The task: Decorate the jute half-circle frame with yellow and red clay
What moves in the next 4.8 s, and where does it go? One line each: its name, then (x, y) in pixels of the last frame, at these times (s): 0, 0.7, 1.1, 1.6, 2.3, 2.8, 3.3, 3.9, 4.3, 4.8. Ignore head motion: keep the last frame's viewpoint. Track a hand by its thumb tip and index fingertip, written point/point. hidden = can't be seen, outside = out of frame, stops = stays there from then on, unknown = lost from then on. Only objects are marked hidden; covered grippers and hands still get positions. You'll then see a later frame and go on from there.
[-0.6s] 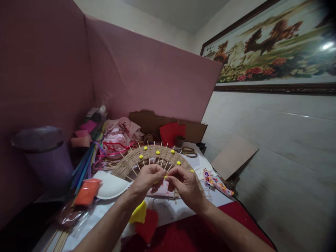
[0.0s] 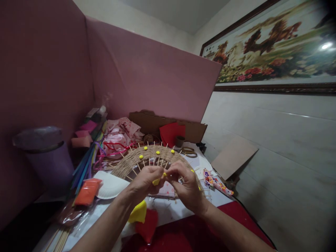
floral hot glue gun: (214, 181) (214, 181) (214, 181) (214, 181) (214, 181) (211, 177) (212, 177) (214, 173) (222, 171) (227, 165)
small yellow clay ball: (165, 174) (169, 175) (166, 174) (165, 175) (158, 167) hidden hidden hidden hidden hidden
left hand: (165, 168)/(163, 178) (165, 170)/(161, 181) (167, 173)/(161, 180) (166, 170)/(163, 179) (159, 160)/(160, 174) (165, 164)/(161, 174) (167, 165)/(162, 175) stops
right hand: (165, 177)/(166, 178) (165, 178)/(164, 177) (164, 178)/(162, 175) (165, 177)/(164, 174) (190, 173)/(188, 170) (213, 188)/(212, 177) (216, 184)/(214, 180) (218, 181)/(214, 175) (220, 173)/(216, 174) (221, 167)/(223, 173)

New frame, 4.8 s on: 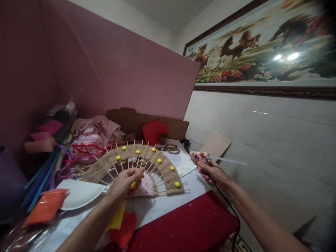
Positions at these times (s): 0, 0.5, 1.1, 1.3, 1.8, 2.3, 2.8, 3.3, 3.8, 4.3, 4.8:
floral hot glue gun: (202, 160) (188, 162) (112, 157) (97, 159) (91, 164) (91, 164) (90, 165) (89, 164) (90, 163) (88, 158) (90, 154)
left hand: (145, 167)/(142, 177) (143, 167)/(140, 178) (88, 151)/(88, 160) (86, 154)/(87, 164) (89, 156)/(91, 167) (89, 156)/(91, 167) (89, 156)/(92, 166) (89, 156)/(92, 167) (89, 156)/(92, 166) (90, 156)/(94, 162) (93, 160)/(93, 158)
right hand: (197, 162)/(200, 167) (188, 160)/(186, 170) (119, 163)/(129, 171) (108, 165)/(119, 172) (105, 168)/(115, 174) (105, 169)/(116, 173) (105, 169)/(116, 173) (106, 169)/(116, 174) (104, 168)/(114, 172) (102, 162)/(110, 167) (110, 151)/(110, 158)

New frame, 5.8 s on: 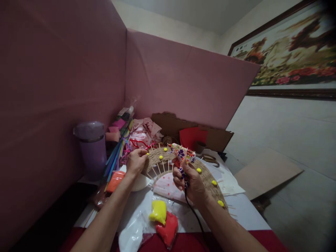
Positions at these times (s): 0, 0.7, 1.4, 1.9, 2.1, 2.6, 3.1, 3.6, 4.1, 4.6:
floral hot glue gun: (182, 154) (185, 153) (184, 154) (189, 153) (202, 151) (207, 154) (207, 153) (207, 154) (206, 154) (203, 156)
right hand: (184, 158)/(177, 162) (185, 157)/(177, 160) (184, 159)/(179, 163) (189, 157)/(183, 161) (202, 156)/(195, 158) (206, 159)/(200, 161) (206, 159)/(200, 160) (206, 159)/(199, 160) (205, 160)/(200, 163) (203, 162)/(194, 162)

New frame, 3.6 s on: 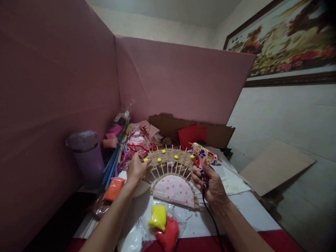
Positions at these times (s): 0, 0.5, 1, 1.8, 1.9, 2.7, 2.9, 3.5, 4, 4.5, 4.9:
floral hot glue gun: (203, 154) (202, 155) (199, 157) (203, 156) (203, 157) (201, 158) (201, 158) (195, 164) (189, 172) (188, 175) (183, 176)
yellow clay lump: hidden hidden hidden hidden hidden hidden hidden (135, 166) (164, 186) stops
white half paper plate: (138, 188) (138, 188) (138, 188) (138, 188) (138, 188) (128, 186) (126, 189) (124, 200) stops
left hand: (150, 159)/(144, 159) (149, 159)/(145, 162) (165, 167)/(167, 159) (145, 179)/(149, 178) (144, 181)/(149, 179) (130, 197)/(141, 191) (120, 207)/(129, 204) (144, 159)/(143, 156) (174, 184)/(173, 184) (172, 183)/(170, 184) (171, 186)/(169, 182)
right hand: (202, 160)/(196, 161) (201, 161)/(197, 164) (199, 164)/(191, 163) (202, 161)/(196, 163) (202, 162)/(195, 164) (200, 162)/(197, 168) (200, 163)/(196, 167) (189, 173)/(186, 175) (177, 182)/(178, 186) (175, 184)/(175, 182) (170, 187)/(170, 185)

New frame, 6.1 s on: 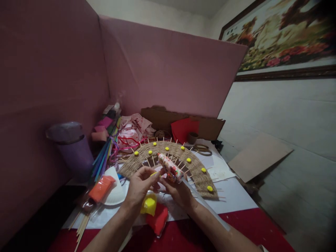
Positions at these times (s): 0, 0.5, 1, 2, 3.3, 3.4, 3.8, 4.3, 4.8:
floral hot glue gun: (171, 169) (172, 168) (174, 166) (175, 166) (171, 169) (172, 169) (177, 161) (173, 163) (173, 162)
yellow clay lump: (154, 175) (158, 175) (158, 175) (159, 174) (158, 178) (158, 178) (141, 176) hidden hidden
left hand: (160, 173)/(156, 175) (158, 172)/(154, 175) (157, 173)/(153, 175) (158, 173)/(155, 173) (160, 175)/(155, 175) (159, 176)/(154, 174) (154, 169)/(154, 169) (159, 173)/(159, 175) (157, 174)/(159, 176)
right hand: (159, 178)/(160, 176) (159, 178)/(160, 177) (160, 173)/(161, 179) (162, 173)/(162, 173) (160, 178)/(160, 174) (160, 177)/(161, 172) (166, 166)/(164, 167) (162, 169)/(160, 173) (162, 170)/(160, 172)

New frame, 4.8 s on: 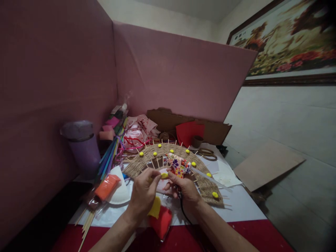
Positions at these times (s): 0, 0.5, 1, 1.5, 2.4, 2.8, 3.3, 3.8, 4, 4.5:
left hand: (162, 176)/(164, 178) (168, 178)/(169, 178) (162, 172)/(163, 169) (162, 172)/(162, 172) (161, 171)/(162, 171) (162, 171)/(162, 172) (164, 173)/(160, 177) (161, 172)/(162, 168) (162, 172)/(160, 172) (162, 170)/(162, 175)
right hand: (168, 172)/(165, 174) (167, 174)/(167, 180) (171, 169)/(171, 172) (172, 170)/(170, 174) (172, 169)/(172, 168) (174, 168)/(173, 174) (174, 167)/(173, 169) stops

